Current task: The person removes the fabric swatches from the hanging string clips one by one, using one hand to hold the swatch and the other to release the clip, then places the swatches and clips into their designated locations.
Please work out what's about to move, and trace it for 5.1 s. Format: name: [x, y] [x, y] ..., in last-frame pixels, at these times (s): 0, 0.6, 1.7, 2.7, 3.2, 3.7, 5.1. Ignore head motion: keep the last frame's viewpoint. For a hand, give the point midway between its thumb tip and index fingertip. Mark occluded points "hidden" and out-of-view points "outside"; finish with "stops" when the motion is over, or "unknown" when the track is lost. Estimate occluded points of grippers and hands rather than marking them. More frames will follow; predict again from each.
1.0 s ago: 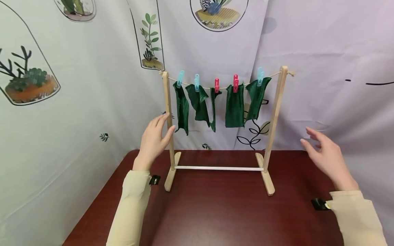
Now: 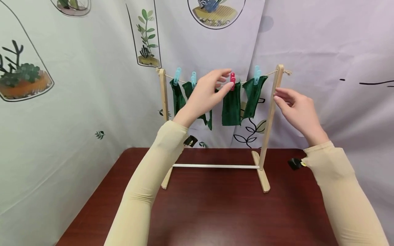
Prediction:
light blue clothespin: [257, 74] [257, 74] [257, 77] [260, 66] [257, 59] [226, 49] [121, 101]
green fabric swatch: [252, 96] [252, 96] [253, 100] [257, 98] [256, 98] [257, 100] [308, 122]
left hand: [231, 76] [257, 70] [259, 68] [264, 54] [259, 46] [229, 40] [117, 93]
right hand: [275, 91] [264, 85] [261, 80] [262, 78] [260, 77] [263, 78] [322, 96]

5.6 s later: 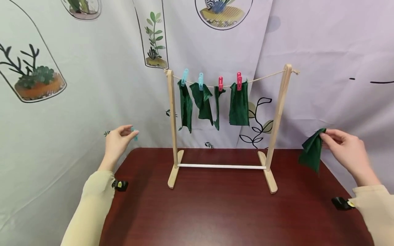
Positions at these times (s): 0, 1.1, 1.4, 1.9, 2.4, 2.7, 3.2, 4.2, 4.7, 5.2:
light blue clothespin: [134, 134] [148, 171] [151, 172] [156, 174] [158, 175] stops
green fabric swatch: [312, 150] [302, 179] [296, 177] [291, 175] [288, 176] [287, 176] [286, 177] [281, 179] stops
left hand: [129, 128] [145, 166] [149, 168] [153, 170] [156, 171] stops
right hand: [323, 134] [310, 166] [302, 163] [293, 163] [286, 165] [284, 166] [282, 170] [276, 169] [273, 167] [274, 166]

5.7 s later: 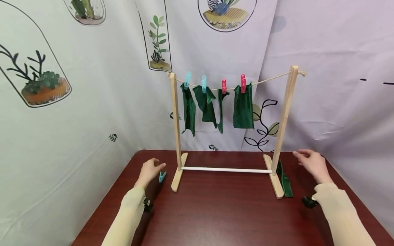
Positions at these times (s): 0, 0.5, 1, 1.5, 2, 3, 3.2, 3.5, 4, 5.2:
left hand: [157, 164] [151, 142] [166, 132] [187, 114] [211, 106] [238, 80] [241, 77] [242, 75] [243, 77] [245, 79]
right hand: [296, 153] [317, 133] [306, 125] [291, 118] [278, 114] [256, 101] [253, 98] [250, 94] stops

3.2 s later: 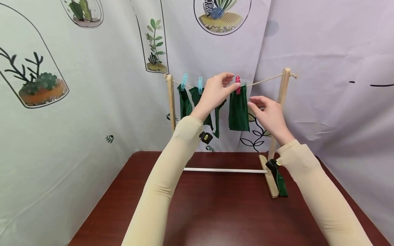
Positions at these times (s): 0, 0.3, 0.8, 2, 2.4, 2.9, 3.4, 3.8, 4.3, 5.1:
red clothespin: [238, 85] [238, 85] [237, 85] [238, 85] [239, 86] [238, 82] [236, 77] [229, 74] [205, 78] [164, 109]
green fabric swatch: [238, 109] [238, 109] [239, 110] [238, 109] [239, 109] [239, 109] [239, 109] [240, 109] [252, 120] [277, 145]
left hand: [236, 79] [236, 77] [238, 78] [240, 81] [240, 80] [239, 75] [236, 70] [230, 69] [204, 73] [161, 105]
right hand: [248, 100] [245, 95] [242, 93] [243, 93] [243, 92] [243, 93] [243, 93] [244, 93] [253, 99] [278, 132]

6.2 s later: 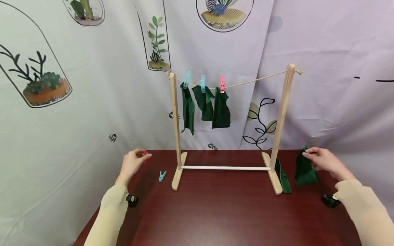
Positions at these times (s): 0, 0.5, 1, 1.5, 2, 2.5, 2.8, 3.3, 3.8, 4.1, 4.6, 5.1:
red clothespin: [145, 156] [147, 167] [150, 172] [152, 173] stops
green fabric swatch: [305, 169] [309, 177] [306, 180] [302, 179] [302, 177] [300, 177] [300, 176] [300, 175] [301, 174] [300, 175] [306, 180] [306, 180]
left hand: [144, 154] [144, 165] [146, 171] [148, 173] [149, 174] [150, 174] [151, 174] [151, 174] [151, 174] [151, 174] [148, 172] [138, 154]
right hand: [306, 154] [304, 161] [299, 166] [298, 171] [300, 172] [296, 171] [295, 170] [295, 171] [294, 171] [295, 171] [302, 165] [308, 147]

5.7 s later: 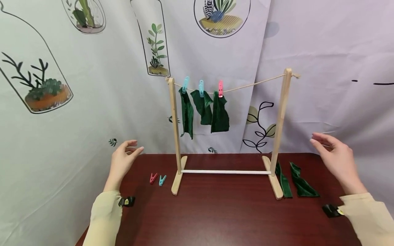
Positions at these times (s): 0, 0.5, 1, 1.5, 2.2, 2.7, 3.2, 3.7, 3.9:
left hand: [135, 145] [152, 133] [171, 121] [187, 112] [201, 94] [207, 85] [209, 84] [219, 85] [220, 85]
right hand: [314, 138] [290, 127] [267, 117] [248, 112] [233, 105] [224, 100] [222, 100] [225, 101] [225, 100]

